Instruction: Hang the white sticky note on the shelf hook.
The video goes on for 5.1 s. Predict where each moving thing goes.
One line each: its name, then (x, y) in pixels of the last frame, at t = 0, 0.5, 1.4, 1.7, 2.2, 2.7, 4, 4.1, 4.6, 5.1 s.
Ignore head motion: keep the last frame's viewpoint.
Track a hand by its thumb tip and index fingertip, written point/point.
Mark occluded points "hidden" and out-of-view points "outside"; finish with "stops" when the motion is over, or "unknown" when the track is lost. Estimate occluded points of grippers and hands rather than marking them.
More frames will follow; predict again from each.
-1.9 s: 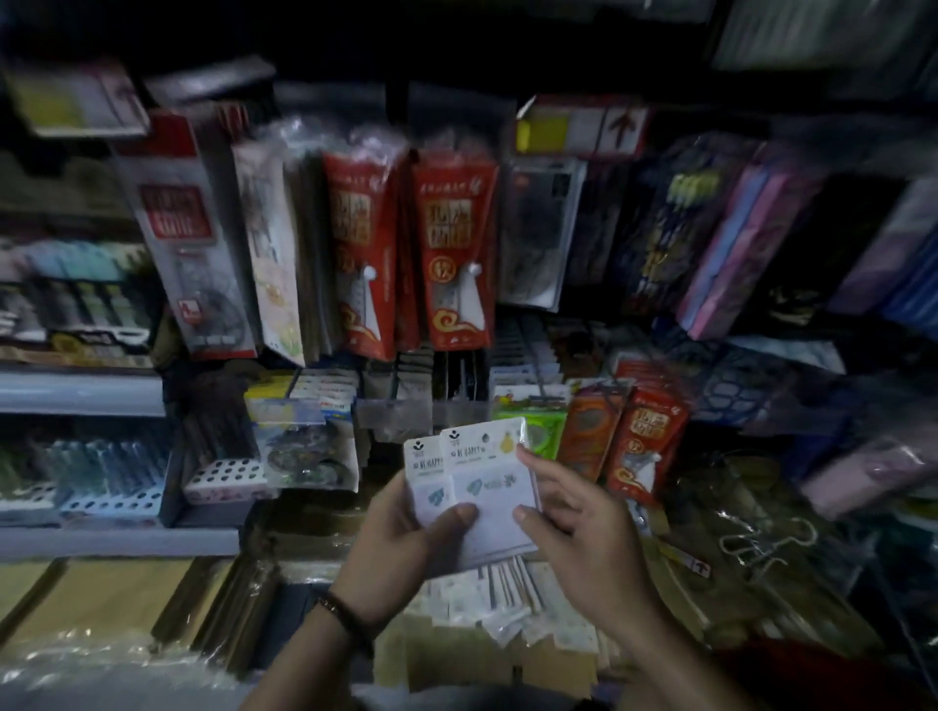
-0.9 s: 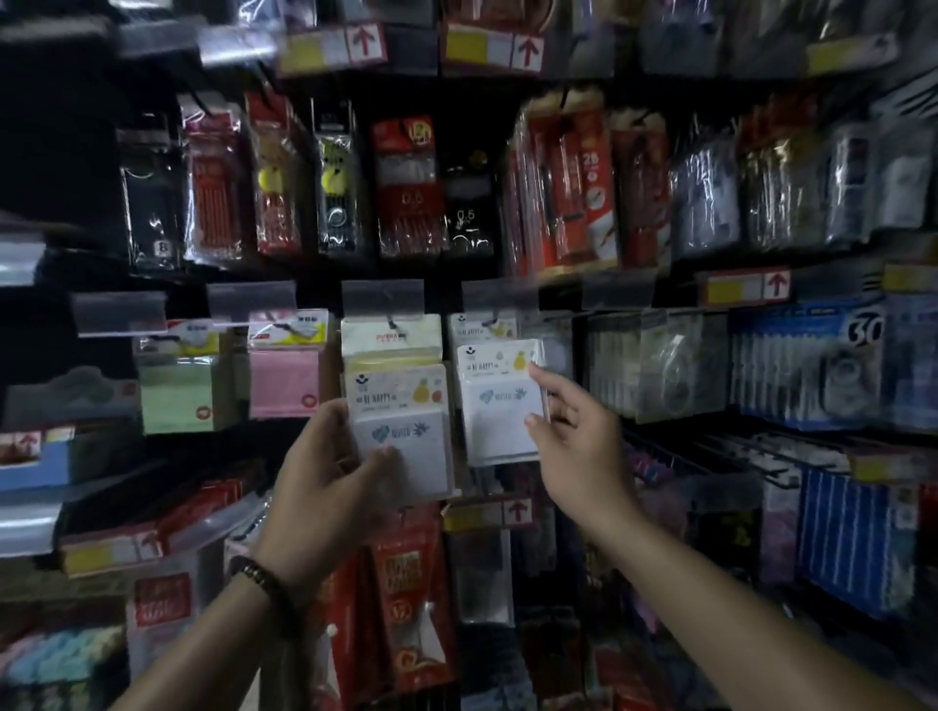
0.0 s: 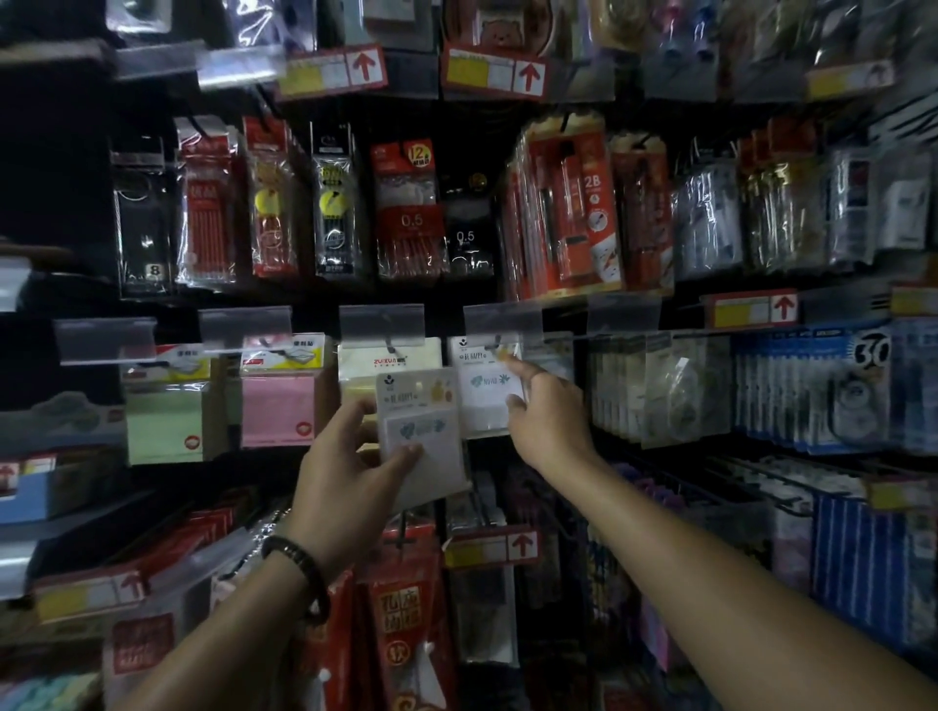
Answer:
white sticky note pack with blue print: (487, 387) (486, 355) hidden hidden hidden hidden hidden hidden hidden hidden
white sticky note pack with blue print: (422, 435) (480, 433) (492, 389) (484, 384) stops
left hand: (414, 445)/(403, 409) (465, 439)/(444, 401) (479, 453)/(474, 378) (453, 470)/(465, 441) outside outside outside outside outside outside
right hand: (515, 391)/(507, 343) (491, 464)/(493, 397) (518, 404)/(509, 352) (502, 416)/(496, 344) (505, 666)/(496, 660) outside outside outside outside outside

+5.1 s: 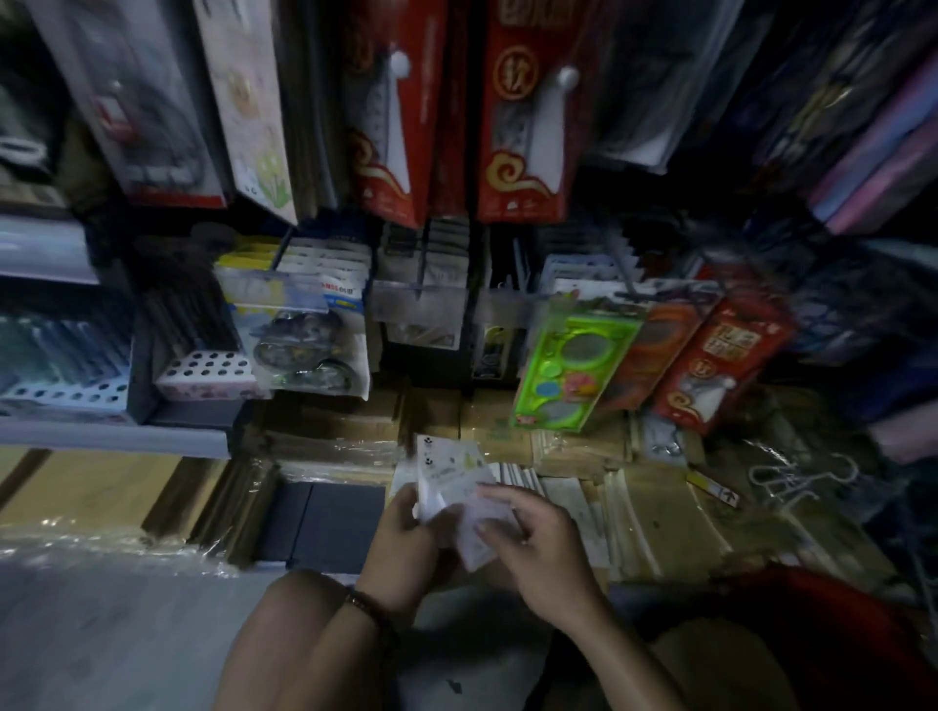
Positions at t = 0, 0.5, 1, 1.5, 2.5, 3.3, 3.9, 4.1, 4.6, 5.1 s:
white sticky note pack: (472, 513) (587, 383) outside hidden outside hidden hidden hidden hidden hidden
white sticky note pack: (437, 476) (502, 362) hidden hidden hidden hidden hidden outside hidden hidden
left hand: (454, 512)/(454, 490) (554, 425)/(529, 363) outside unknown
right hand: (479, 520)/(473, 490) (617, 423)/(629, 370) outside unknown

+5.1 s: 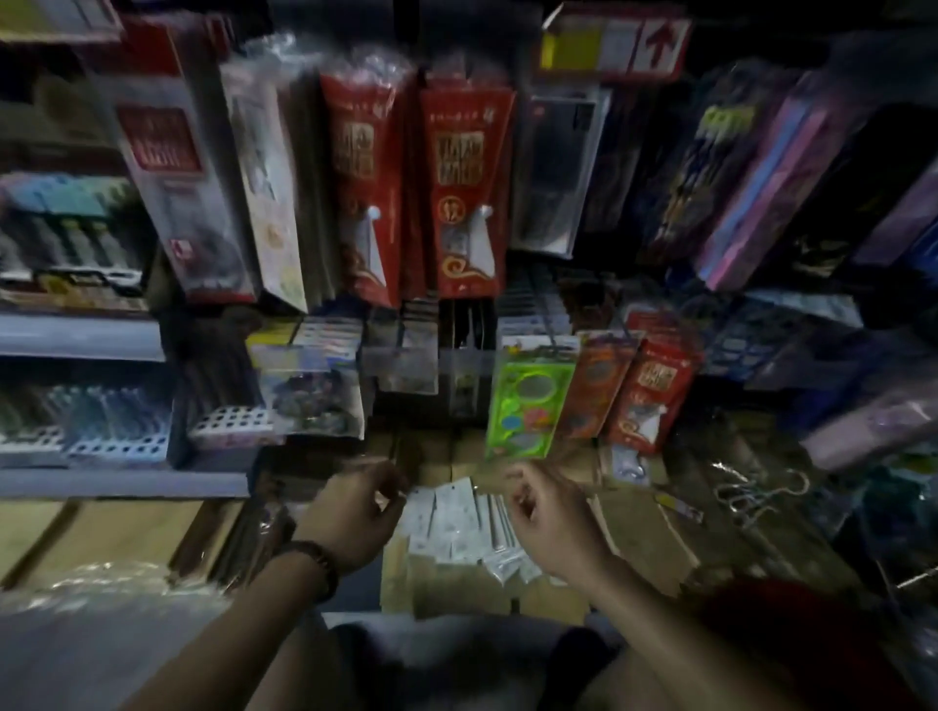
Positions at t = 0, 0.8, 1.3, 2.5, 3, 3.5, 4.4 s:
white and pink sticky note pack: hidden hidden hidden (458, 502) (506, 458) (791, 77) outside
white and pink sticky note pack: hidden hidden hidden (435, 518) (449, 452) (513, 219) outside
white and pink sticky note pack: hidden hidden hidden (421, 464) (413, 450) (434, 209) outside
left hand: (403, 495)/(408, 492) (399, 531)/(404, 533) (408, 531)/(416, 525) (452, 520)/(457, 499) (456, 464)/(456, 457) (502, 258)/(491, 222) outside
right hand: (508, 494)/(504, 477) (450, 522)/(497, 516) (463, 524)/(488, 502) (474, 521)/(463, 484) (517, 475)/(522, 420) (641, 254)/(660, 163) outside

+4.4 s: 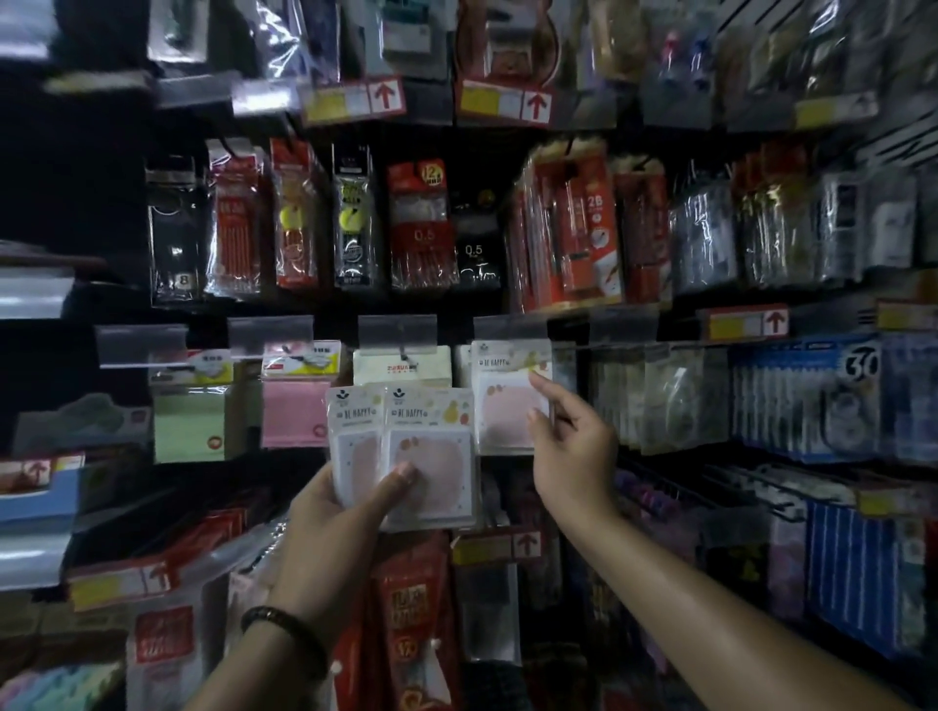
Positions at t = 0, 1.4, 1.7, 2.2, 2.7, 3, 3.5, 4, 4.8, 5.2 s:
white and pink sticky note pack: (511, 397) (497, 363) (497, 363) (497, 363) hidden hidden hidden hidden hidden hidden
white and pink sticky note pack: (431, 457) (468, 446) (501, 414) (504, 394) (498, 393) (504, 374) stops
white and pink sticky note pack: (356, 444) (397, 439) (401, 433) (404, 437) (425, 439) (459, 432) (502, 396) (507, 390) stops
left hand: (407, 472)/(401, 451) (448, 461)/(433, 443) (411, 444)/(403, 421) (405, 457)/(399, 429) (420, 462)/(392, 424) (447, 463)/(419, 419) (480, 433)/(467, 397) (472, 425)/(472, 390) (484, 431)/(475, 389) (496, 405)/(477, 373)
right hand: (535, 416)/(532, 375) (497, 469)/(513, 410) (533, 431)/(539, 383) (536, 413)/(534, 379) (507, 414)/(527, 361) (510, 438)/(528, 382) (526, 423)/(544, 363) (531, 412)/(536, 361) (539, 410)/(535, 360) (543, 396)/(536, 354)

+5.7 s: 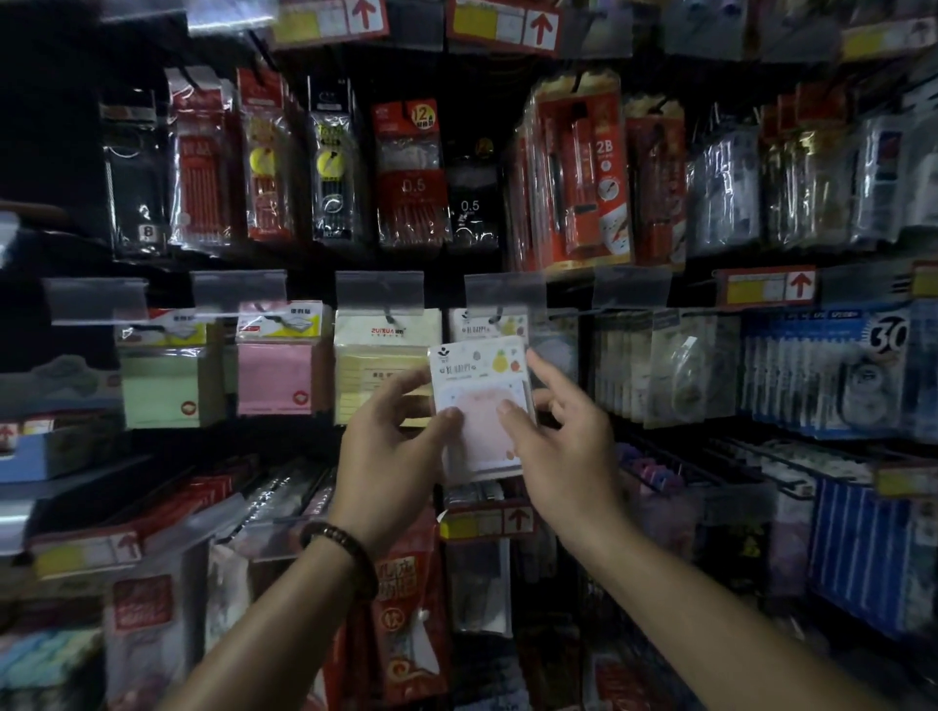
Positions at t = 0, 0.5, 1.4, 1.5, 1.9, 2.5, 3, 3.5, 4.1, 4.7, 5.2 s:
white and pink sticky note pack: (482, 409) (484, 429) (496, 384) (498, 365) (503, 363) (490, 361) (484, 355) stops
left hand: (452, 404)/(443, 366) (449, 389)/(463, 413) (470, 332)/(471, 355) (467, 327)/(453, 323) (475, 353)/(468, 314) (475, 392)/(469, 344) outside outside outside outside outside
right hand: (509, 402)/(534, 344) (507, 427)/(529, 363) (529, 342)/(523, 352) (533, 329)/(526, 343) (533, 325)/(528, 338) (535, 330)/(558, 372) outside outside outside outside outside

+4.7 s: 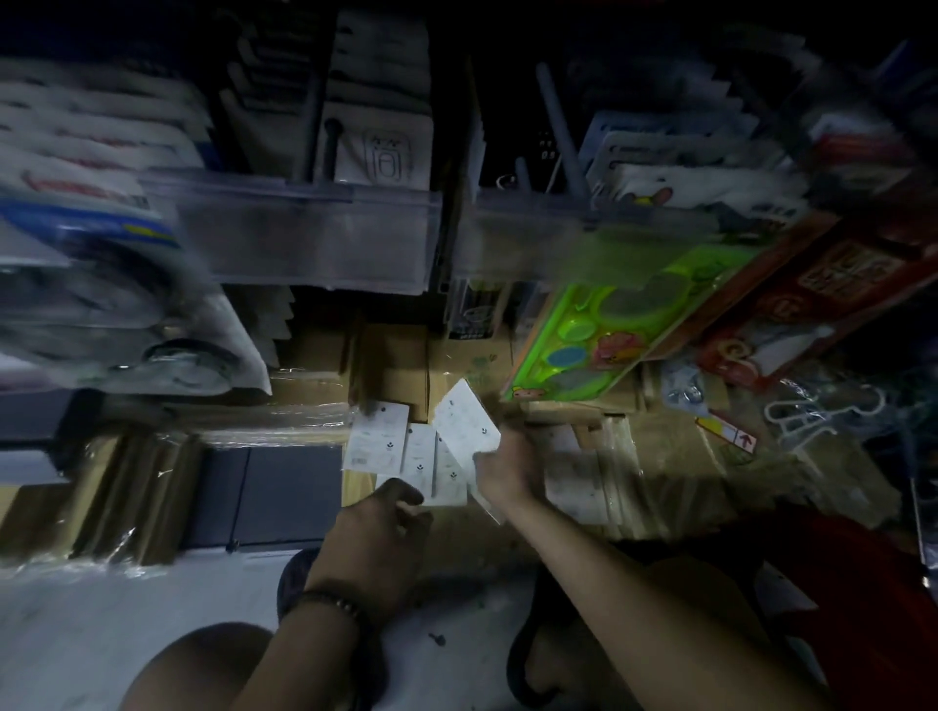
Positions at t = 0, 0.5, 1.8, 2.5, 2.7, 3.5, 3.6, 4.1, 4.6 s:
white sticky note pack: (472, 440) (455, 510) hidden hidden hidden hidden hidden hidden hidden
left hand: (425, 508)/(425, 497) (482, 508)/(476, 497) unknown
right hand: (487, 458)/(487, 442) (450, 576)/(455, 499) unknown

